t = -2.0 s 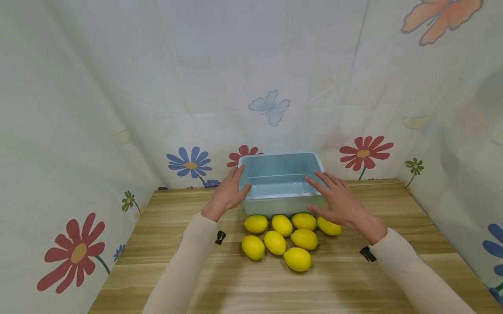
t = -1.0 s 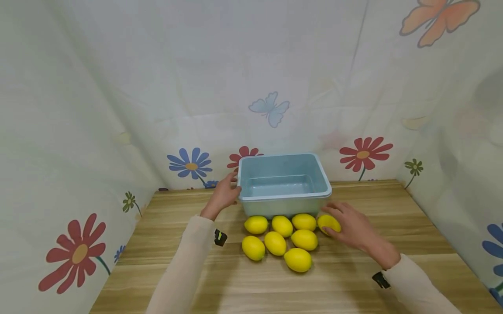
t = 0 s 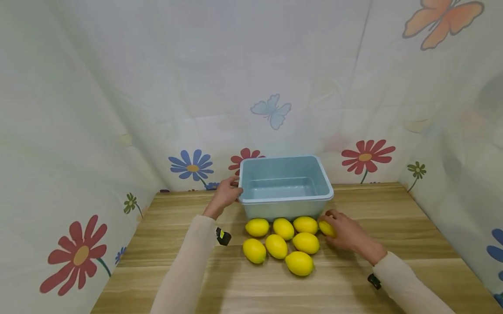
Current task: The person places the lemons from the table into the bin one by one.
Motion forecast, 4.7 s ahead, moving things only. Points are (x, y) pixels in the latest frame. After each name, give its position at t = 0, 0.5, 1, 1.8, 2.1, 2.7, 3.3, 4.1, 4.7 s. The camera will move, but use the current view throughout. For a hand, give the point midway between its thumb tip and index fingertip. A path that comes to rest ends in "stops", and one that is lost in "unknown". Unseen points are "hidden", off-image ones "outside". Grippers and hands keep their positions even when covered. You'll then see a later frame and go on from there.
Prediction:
yellow lemon: (327, 228) (327, 230) (328, 228) (322, 218) (320, 210) (313, 188) (301, 172) (297, 162) (294, 162)
right hand: (316, 227) (314, 228) (316, 227) (308, 217) (306, 209) (299, 188) (290, 173) (288, 166) (286, 166)

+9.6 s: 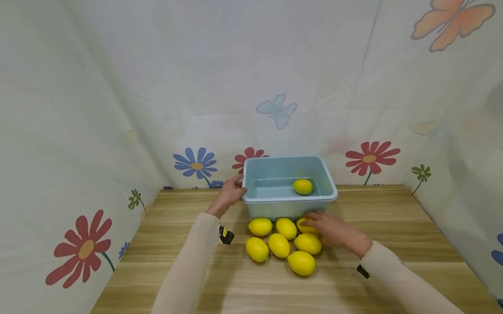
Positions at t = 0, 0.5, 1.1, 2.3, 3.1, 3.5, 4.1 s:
yellow lemon: (307, 226) (310, 231) (313, 232) (314, 223) (312, 210) (310, 200) (308, 182)
right hand: (304, 229) (305, 232) (305, 231) (304, 228) (301, 213) (299, 203) (296, 185)

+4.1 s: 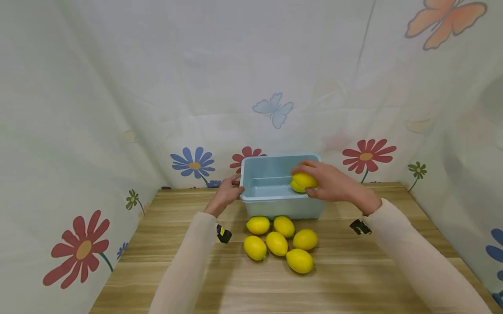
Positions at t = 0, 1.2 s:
yellow lemon: (305, 181) (290, 153)
right hand: (292, 183) (280, 156)

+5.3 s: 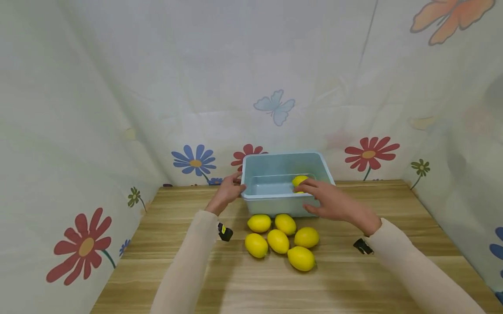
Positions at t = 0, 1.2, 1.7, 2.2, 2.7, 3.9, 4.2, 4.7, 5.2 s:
yellow lemon: (307, 237) (307, 237) (305, 239) (305, 239) (306, 240) (306, 226) (306, 218) (307, 203) (302, 187)
right hand: (293, 199) (298, 236) (295, 241) (295, 241) (295, 240) (296, 227) (295, 220) (295, 205) (289, 190)

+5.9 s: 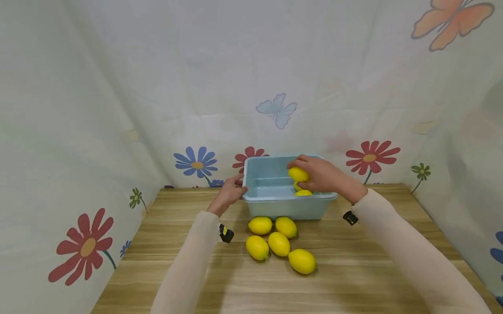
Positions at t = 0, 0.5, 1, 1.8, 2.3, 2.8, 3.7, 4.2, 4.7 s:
yellow lemon: (298, 174) (295, 165) (289, 163) (292, 162) (294, 170) (269, 189) stops
right hand: (287, 177) (284, 170) (281, 167) (280, 165) (282, 171) (281, 172) (279, 172) (280, 182) (279, 200)

